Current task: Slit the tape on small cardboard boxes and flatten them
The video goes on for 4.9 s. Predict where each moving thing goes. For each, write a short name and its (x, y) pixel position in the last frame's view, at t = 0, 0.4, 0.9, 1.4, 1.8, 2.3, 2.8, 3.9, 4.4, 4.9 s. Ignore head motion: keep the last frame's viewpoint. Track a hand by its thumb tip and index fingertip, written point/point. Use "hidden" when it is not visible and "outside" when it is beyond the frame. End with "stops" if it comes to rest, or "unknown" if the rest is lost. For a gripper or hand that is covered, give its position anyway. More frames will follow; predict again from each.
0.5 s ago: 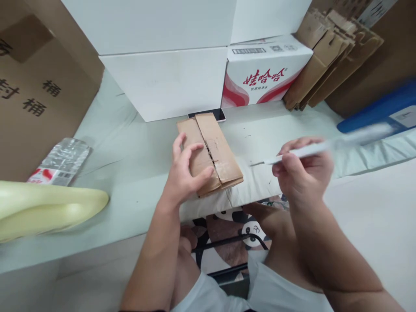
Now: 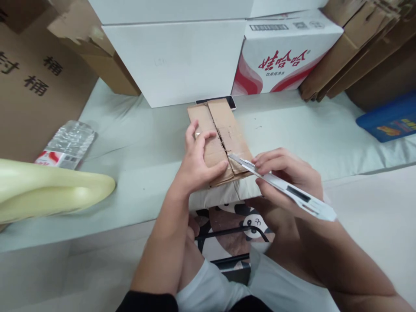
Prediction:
small brown cardboard box: (220, 143) (219, 143) (220, 142) (225, 140) (219, 134) (222, 134) (224, 134) (217, 166) (198, 149) (205, 142)
white utility knife: (286, 188) (279, 191) (298, 202) (264, 153) (256, 156) (265, 157) stops
left hand: (231, 164)/(216, 137) (230, 164)/(215, 138) (232, 163)/(215, 137) (234, 181)/(233, 158) (205, 150)/(208, 138) unknown
right hand: (258, 179)/(256, 181) (252, 183)/(250, 188) (264, 188)/(262, 197) (269, 155)/(262, 142) (252, 159)/(248, 145) (236, 168)/(229, 162) (238, 165)/(241, 142) (273, 140)/(263, 143) (280, 135)/(267, 140) (263, 158)/(255, 161)

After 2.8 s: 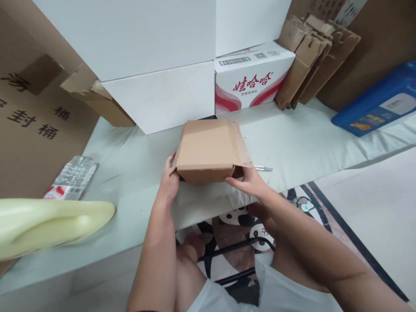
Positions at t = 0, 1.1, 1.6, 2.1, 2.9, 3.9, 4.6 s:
small brown cardboard box: (209, 151) (204, 181) (188, 167) (192, 160) outside hidden (325, 58)
right hand: (224, 177)/(225, 156) (249, 152)/(244, 155) (255, 146)/(248, 151) (242, 169)/(239, 171) outside/(413, 138) unknown

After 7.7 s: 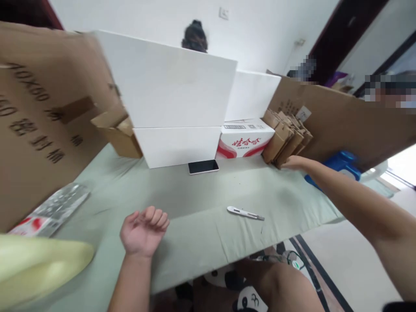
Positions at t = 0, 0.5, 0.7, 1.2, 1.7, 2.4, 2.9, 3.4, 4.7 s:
white utility knife: (244, 213) (244, 213) (244, 213) (244, 213) (244, 213) (244, 213) (244, 213) (244, 213) (271, 218)
small brown cardboard box: (120, 134) (119, 140) (126, 136) (122, 182) (181, 221) (195, 215) (187, 199) (214, 201) (209, 202)
left hand: (142, 210)/(140, 225) (125, 214)/(114, 236) (122, 212)/(110, 234) (88, 225)/(91, 227) (130, 205)/(142, 193) (173, 203)/(175, 194) (145, 198)/(155, 199) (203, 217)/(201, 227) (204, 212)/(212, 207)

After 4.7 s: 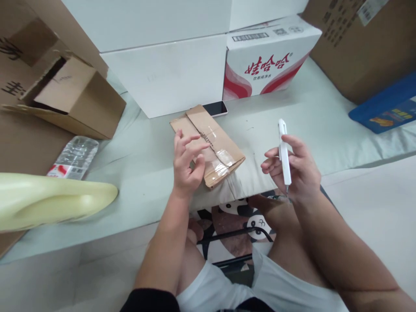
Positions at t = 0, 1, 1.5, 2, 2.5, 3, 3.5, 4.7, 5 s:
white utility knife: (284, 156) (276, 177) (258, 200) (258, 194) (314, 193) (256, 144) (254, 141) (233, 186) (233, 185)
small brown cardboard box: (208, 146) (206, 145) (208, 145) (209, 144) (208, 143) (207, 141) (203, 140) (199, 127) (198, 127)
left hand: (199, 154)/(209, 148) (213, 164)/(216, 157) (209, 165)/(216, 157) (212, 161)/(216, 154) (208, 161)/(214, 150) (226, 179)/(217, 144) (210, 169)/(213, 151) (197, 153)/(197, 137) (197, 154)/(198, 138)
right hand: (283, 154)/(277, 140) (244, 176)/(238, 179) (235, 197)/(225, 202) (239, 193)/(226, 194) (279, 188)/(268, 192) (259, 161)/(247, 144) (257, 160)/(245, 141) (218, 178)/(212, 169) (217, 176)/(212, 167)

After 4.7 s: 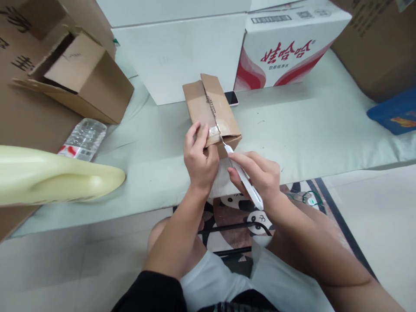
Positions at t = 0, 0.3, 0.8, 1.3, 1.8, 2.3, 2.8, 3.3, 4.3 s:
white utility knife: (243, 176) (243, 175) (241, 173) (237, 173) (240, 178) (259, 187) (348, 169) (307, 173) (274, 139)
small brown cardboard box: (212, 113) (211, 113) (211, 114) (211, 113) (216, 112) (224, 112) (230, 113) (218, 112) (200, 113)
left hand: (208, 140)/(209, 124) (208, 141)/(209, 125) (207, 142)/(210, 126) (206, 144)/(212, 127) (211, 147)/(216, 131) (219, 149)/(224, 134) (226, 154)/(235, 135) (214, 145)/(218, 129) (171, 134)/(156, 122)
right hand: (230, 165)/(225, 156) (229, 164)/(224, 155) (229, 163)/(223, 153) (224, 161)/(221, 150) (231, 161)/(226, 155) (243, 165)/(240, 165) (280, 162)/(276, 175) (263, 149)/(265, 147) (270, 144)/(267, 137)

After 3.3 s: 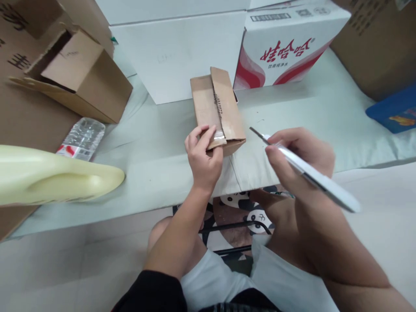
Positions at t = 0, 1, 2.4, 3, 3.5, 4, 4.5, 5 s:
white utility knife: (307, 171) (274, 138) hidden hidden hidden hidden hidden (267, 145)
small brown cardboard box: (217, 111) (199, 112) (234, 139) (204, 127) (222, 154) (240, 166) (216, 109) outside
left hand: (214, 144)/(217, 128) (170, 133)/(155, 122) (192, 143)/(193, 143) (161, 129)/(172, 134) (176, 137)/(181, 139) (194, 140)/(201, 147) (165, 126)/(167, 127) (171, 127)/(174, 135)
right hand: (263, 147)/(264, 146) (269, 143)/(267, 136) (277, 134)/(262, 129) (271, 136)/(260, 142) (263, 140)/(256, 144) (260, 143)/(265, 148) (271, 145)/(254, 145) (408, 109)/(414, 114)

